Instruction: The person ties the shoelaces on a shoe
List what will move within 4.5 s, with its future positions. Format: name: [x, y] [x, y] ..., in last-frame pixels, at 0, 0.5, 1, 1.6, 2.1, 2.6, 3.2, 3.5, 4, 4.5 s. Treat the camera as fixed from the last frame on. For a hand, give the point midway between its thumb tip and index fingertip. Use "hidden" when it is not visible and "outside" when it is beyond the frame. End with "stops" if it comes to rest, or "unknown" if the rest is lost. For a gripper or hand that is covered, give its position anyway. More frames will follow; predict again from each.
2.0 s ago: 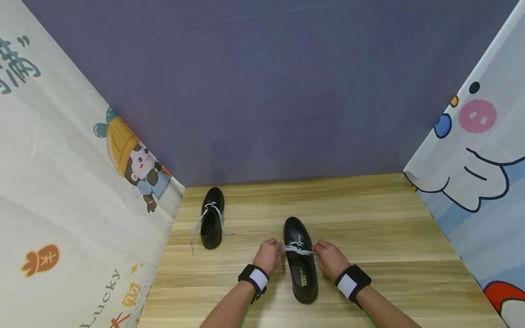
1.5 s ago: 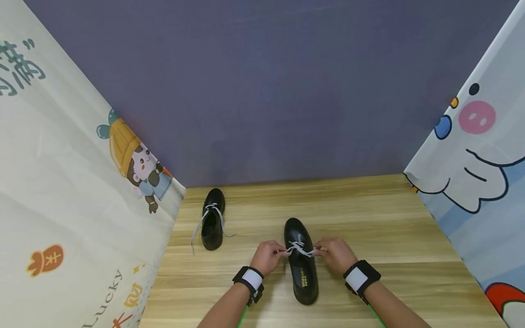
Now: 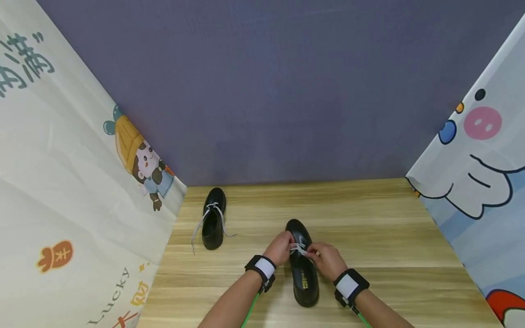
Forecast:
left hand: [297, 246] [297, 245] [297, 244] [294, 240] [295, 240] [293, 239] [292, 244] [298, 251] [296, 252] [289, 257]

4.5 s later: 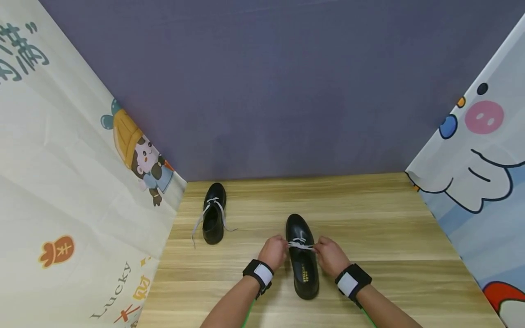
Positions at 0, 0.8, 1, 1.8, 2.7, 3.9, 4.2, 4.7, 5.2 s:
left hand: [289, 252] [293, 249] [294, 248] [291, 248] [293, 249] [289, 251] [292, 252] [293, 241] [324, 254]
right hand: [318, 254] [313, 252] [309, 254] [315, 250] [316, 250] [317, 254] [314, 250] [303, 246] [326, 242]

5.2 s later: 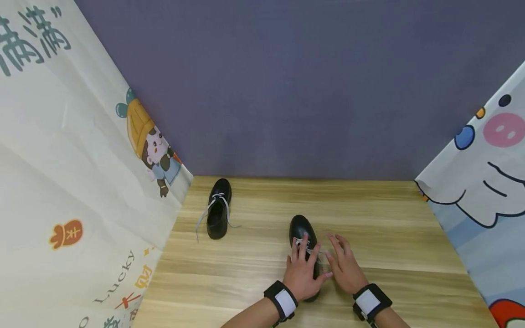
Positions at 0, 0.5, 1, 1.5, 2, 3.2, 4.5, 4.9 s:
black leather shoe with white laces: [305, 258] [305, 256] [295, 245] [277, 228] [265, 216] [257, 208] stops
left hand: [327, 259] [327, 268] [311, 256] [290, 237] [277, 222] [256, 206] [229, 203] [226, 207]
right hand: [331, 247] [328, 249] [328, 250] [326, 250] [324, 253] [323, 254] [347, 249] [341, 250]

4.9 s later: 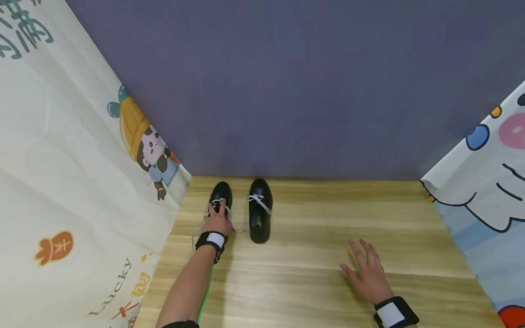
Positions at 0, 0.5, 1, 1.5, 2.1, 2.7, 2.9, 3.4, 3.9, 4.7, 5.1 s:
black leather shoe with white laces: [219, 213] [224, 233] [237, 258] [258, 286] [280, 285] [294, 269] [298, 263] [306, 256] stops
left hand: [227, 210] [232, 227] [247, 249] [270, 279] [294, 281] [309, 264] [313, 258] [322, 250] [307, 244] [304, 257] [295, 247]
right hand: [350, 256] [344, 254] [341, 253] [341, 253] [342, 254] [337, 251] [332, 250] [327, 247] [324, 244] [319, 254] [326, 250]

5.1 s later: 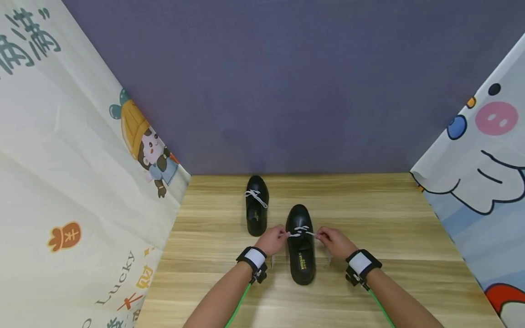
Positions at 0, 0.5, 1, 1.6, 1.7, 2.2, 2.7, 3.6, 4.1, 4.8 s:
left hand: [290, 238] [280, 237] [281, 237] [281, 227] [282, 226] [287, 218] [284, 216] [305, 223] stops
right hand: [320, 239] [328, 238] [329, 238] [330, 234] [330, 233] [327, 225] [330, 222] [311, 225] [306, 222] [306, 235]

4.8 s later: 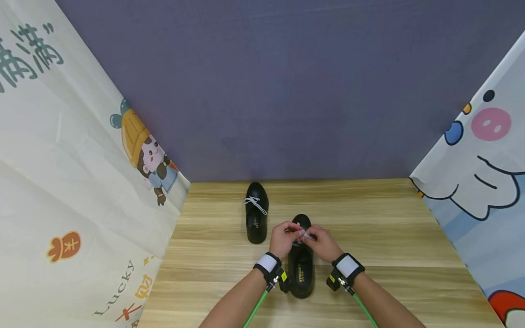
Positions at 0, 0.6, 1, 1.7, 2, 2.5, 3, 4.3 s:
left hand: [306, 232] [304, 232] [303, 231] [301, 235] [296, 239] [271, 246] [264, 249] [286, 246]
right hand: [305, 241] [303, 240] [304, 243] [312, 240] [318, 241] [347, 245] [359, 250] [327, 243]

